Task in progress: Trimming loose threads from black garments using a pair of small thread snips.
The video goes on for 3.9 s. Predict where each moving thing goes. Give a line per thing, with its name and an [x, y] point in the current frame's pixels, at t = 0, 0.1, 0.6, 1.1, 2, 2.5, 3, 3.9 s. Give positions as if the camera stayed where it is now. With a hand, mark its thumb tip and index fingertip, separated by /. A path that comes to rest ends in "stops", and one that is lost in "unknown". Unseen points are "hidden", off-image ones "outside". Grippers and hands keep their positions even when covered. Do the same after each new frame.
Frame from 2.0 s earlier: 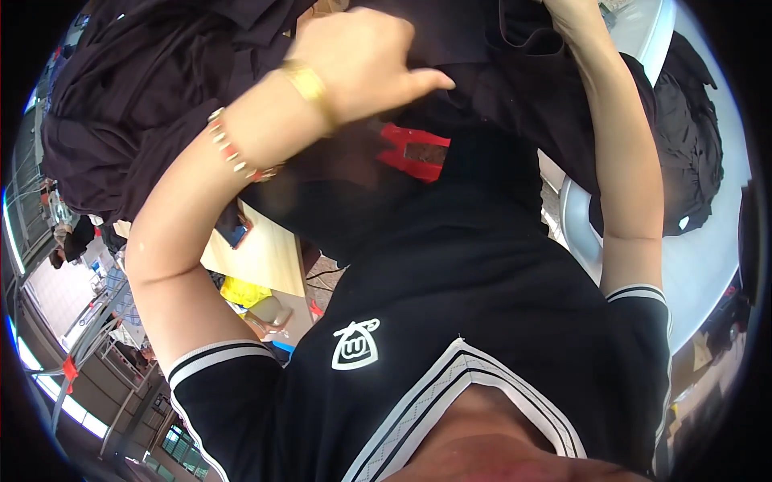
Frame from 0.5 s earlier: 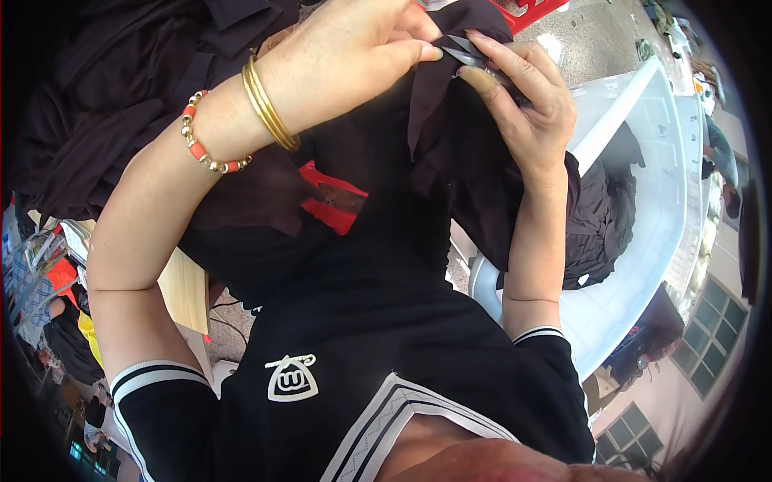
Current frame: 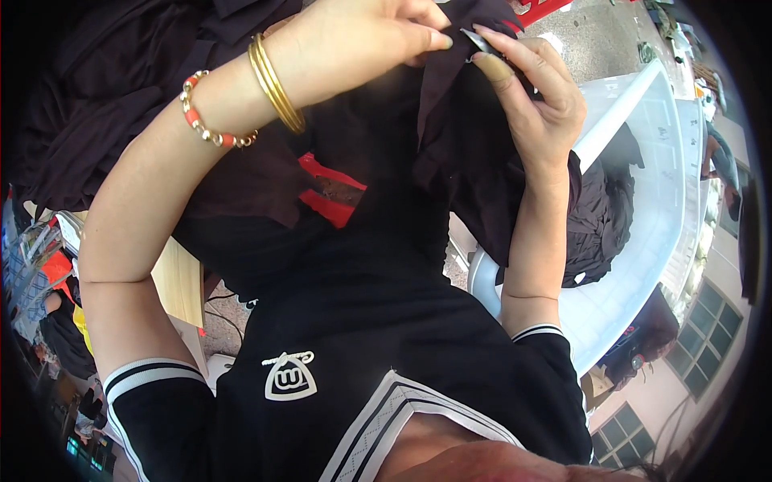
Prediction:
black garment: [470, 127] [465, 132] [467, 142] [463, 146] [466, 152] [461, 153] [461, 160] [463, 108]
small metal thread snips: [486, 47] [495, 47] [466, 67] [460, 69] [505, 53] [474, 58] [463, 83] [529, 77]
left hand: [437, 32]/outside [435, 15]/outside outside outside [451, 78]/[402, 84] [427, 63]/[416, 83] [429, 53]/[418, 76] [410, 55]/[409, 15]
right hand: [476, 65]/[482, 32] [479, 68]/[487, 32] [458, 88]/[457, 47] [451, 91]/[450, 51] [467, 50]/[467, 58] [486, 79]/[480, 71] [457, 103]/[456, 69] [508, 72]/[511, 63]

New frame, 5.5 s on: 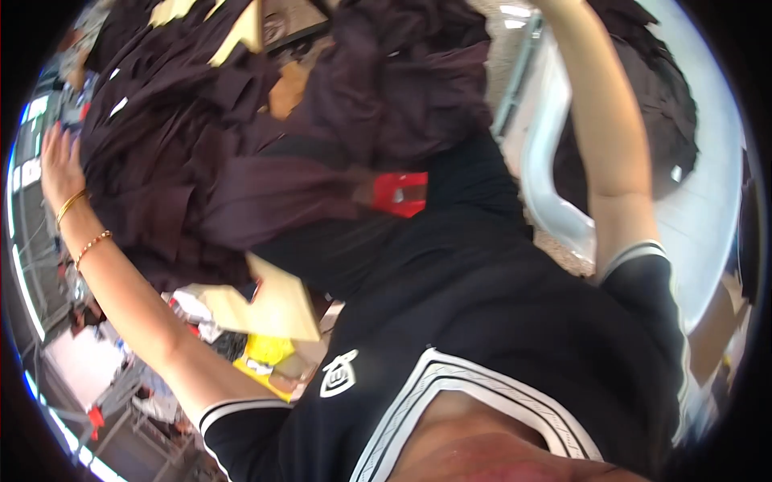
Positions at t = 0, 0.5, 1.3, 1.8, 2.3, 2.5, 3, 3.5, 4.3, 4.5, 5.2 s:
black garment: [404, 84] [375, 72] [321, 53] [316, 65] [349, 89] [380, 87] [360, 100] [342, 88] [353, 38] [371, 46] [375, 59]
small metal thread snips: hidden hidden hidden hidden outside [389, 20] [316, 23] outside outside outside outside
left hand: [34, 195]/[33, 176] [307, 63]/[300, 49] [148, 27]/outside [134, 73]/[144, 32] [278, 2]/outside [306, 75]/[316, 36] [293, 52]/[306, 40] [286, 45]/[296, 34] [199, 44]/[212, 29] [260, 64]/[271, 48] [306, 42]/[314, 41]
right hand: outside [358, 10]/outside outside unknown

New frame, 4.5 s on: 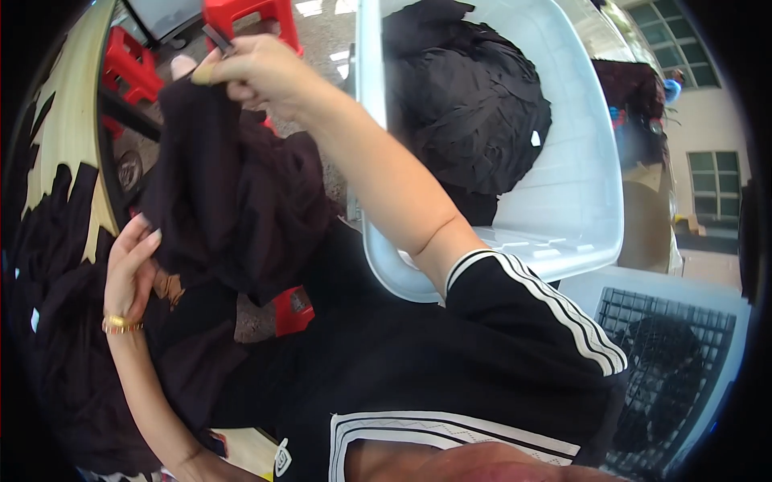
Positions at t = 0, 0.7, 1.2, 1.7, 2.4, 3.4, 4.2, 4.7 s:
black garment: [229, 193] [238, 203] [223, 209] [216, 221] [217, 232] [223, 236] [240, 222] [233, 229]
small metal thread snips: [223, 45] [265, 15] [266, 12] [175, 145] [173, 172] [176, 133] [191, 102] [234, 147]
left hand: [144, 234]/[150, 210] [175, 202]/[183, 194] [148, 202]/[162, 185] [135, 197]/[142, 175] [144, 198]/[151, 172] [151, 187]/[157, 169] [197, 192]/[191, 165] [167, 195]/[161, 195]
right hand: [199, 78]/[209, 73] [252, 15]/[238, 28] [243, 39]/[236, 33] [183, 157]/[169, 136] [183, 184]/[157, 167] [177, 179]/[177, 163] [183, 119]/[195, 124] [231, 171]/[225, 168]

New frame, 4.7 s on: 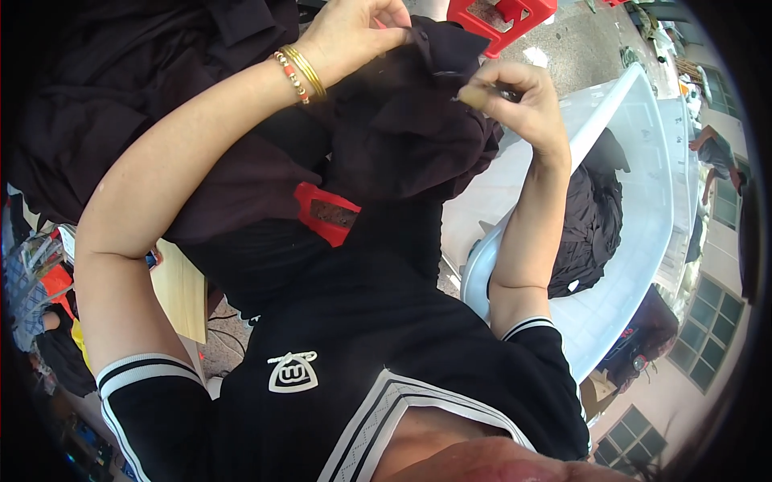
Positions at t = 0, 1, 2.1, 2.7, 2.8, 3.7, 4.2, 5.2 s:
black garment: [410, 120] [419, 111] [408, 117] [406, 115] [404, 121] [402, 142] [393, 135] [405, 134]
small metal thread snips: [501, 90] [463, 36] [451, 43] [441, 44] [441, 45] hidden hidden hidden
left hand: [398, 37]/[396, 32] [408, 22]/[409, 13] [401, 12]/[407, 21] [415, 17]/[426, 17] [416, 18]/[426, 17] [456, 46]/[460, 44] [461, 47]/[466, 47] [466, 47]/[456, 39]
right hand: [477, 96]/[476, 89] [459, 51]/[460, 23] [441, 59]/[447, 24] [439, 61]/[442, 29] [440, 61]/[441, 32] [477, 44]/[476, 20] [451, 47]/[440, 49] [501, 36]/[489, 39]

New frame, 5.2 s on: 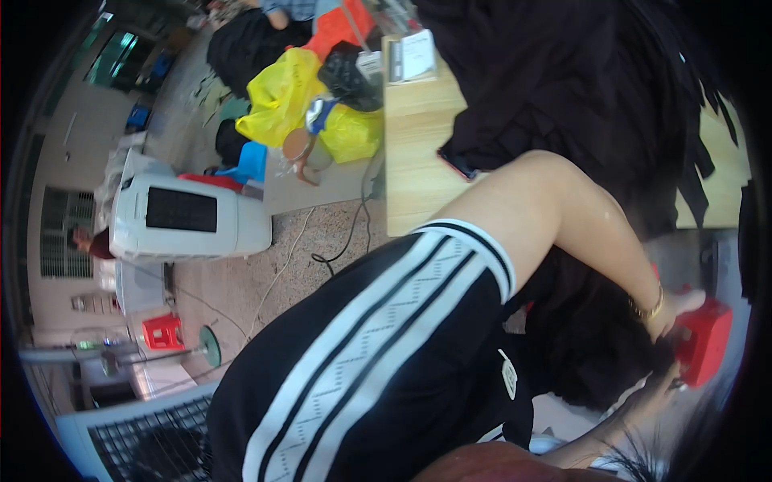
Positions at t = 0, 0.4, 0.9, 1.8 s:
black garment: [591, 337] [614, 338] [609, 342] [602, 326]
small metal thread snips: hidden [679, 362] [661, 337] [646, 322]
left hand: [661, 343]/[661, 331] [665, 323]/[665, 321] [664, 311]/[666, 313] [653, 310]/[657, 312]
right hand: [680, 363]/[674, 357] [677, 348]/[685, 347] [653, 339]/[667, 330] [640, 328]/[651, 319]

